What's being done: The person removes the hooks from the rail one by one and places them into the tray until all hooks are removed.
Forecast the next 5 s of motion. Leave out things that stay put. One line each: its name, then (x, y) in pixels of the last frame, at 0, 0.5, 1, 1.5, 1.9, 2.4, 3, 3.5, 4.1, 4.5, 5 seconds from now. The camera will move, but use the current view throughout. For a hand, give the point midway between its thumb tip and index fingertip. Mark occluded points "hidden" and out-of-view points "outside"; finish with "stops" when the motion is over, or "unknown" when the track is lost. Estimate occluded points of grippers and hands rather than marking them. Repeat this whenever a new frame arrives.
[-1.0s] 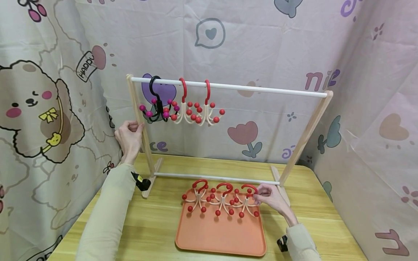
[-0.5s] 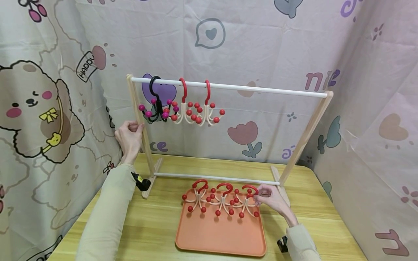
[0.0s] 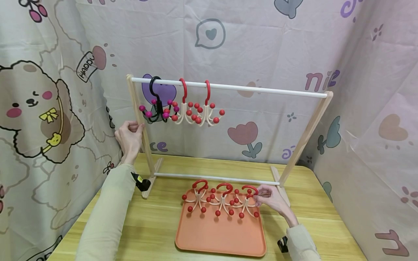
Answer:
right hand: (251, 199) (251, 197) (250, 190) (248, 174) (244, 158) (233, 136) (214, 107) (204, 96) (209, 97) (213, 98) (216, 96)

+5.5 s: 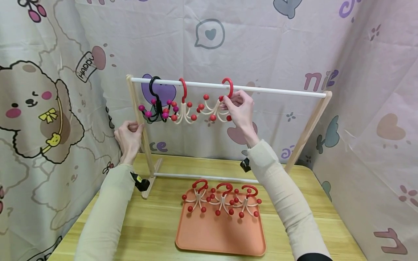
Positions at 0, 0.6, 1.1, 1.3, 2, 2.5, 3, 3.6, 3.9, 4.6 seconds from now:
red and cream multi-prong hook: (217, 107) (225, 115) (221, 140) (218, 150) (203, 196) (194, 218) (192, 223) stops
right hand: (221, 97) (232, 110) (228, 135) (225, 146) (209, 193) (196, 213) (193, 218) stops

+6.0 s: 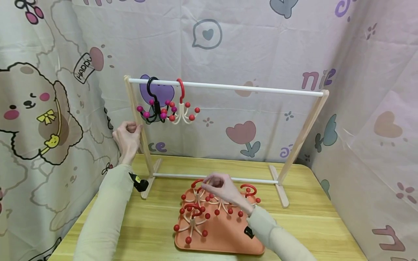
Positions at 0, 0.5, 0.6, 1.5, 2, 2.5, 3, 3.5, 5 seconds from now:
red and cream multi-prong hook: (182, 109) (182, 109) (182, 109) (182, 109) (181, 109) (185, 108) (187, 106) (188, 105) (221, 179)
right hand: (198, 188) (197, 147) (197, 138) (179, 94) (176, 93) (181, 95) (187, 93) (192, 94) (229, 175)

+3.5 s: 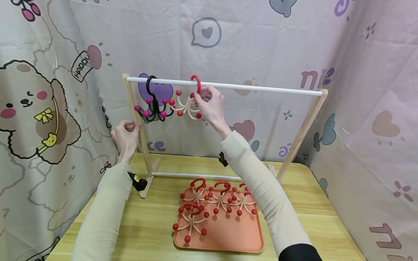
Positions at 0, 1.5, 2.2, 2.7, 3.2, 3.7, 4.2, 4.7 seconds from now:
red and cream multi-prong hook: (187, 104) (219, 178) (218, 207) (217, 215) (217, 219) (217, 221) stops
right hand: (191, 92) (228, 174) (225, 204) (223, 212) (222, 215) (222, 218) stops

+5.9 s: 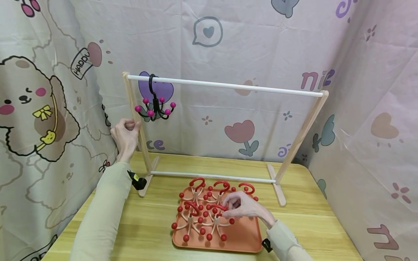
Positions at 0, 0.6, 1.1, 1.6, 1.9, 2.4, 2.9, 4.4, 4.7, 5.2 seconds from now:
right hand: (219, 214) (220, 195) (222, 172) (214, 151) (207, 139) (195, 126) (185, 115) (147, 94) (144, 91) (149, 90)

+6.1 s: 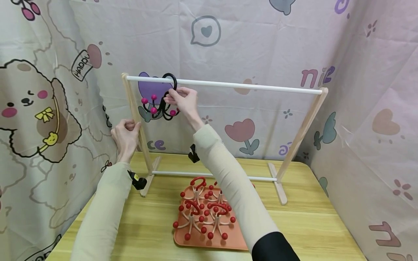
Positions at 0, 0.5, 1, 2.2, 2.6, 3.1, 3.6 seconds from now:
black hook with magenta ball tips: (163, 102) (163, 98) (177, 109) (246, 202) (248, 210) (247, 216) (245, 220)
right hand: (163, 89) (166, 87) (181, 100) (251, 196) (254, 206) (252, 212) (250, 216)

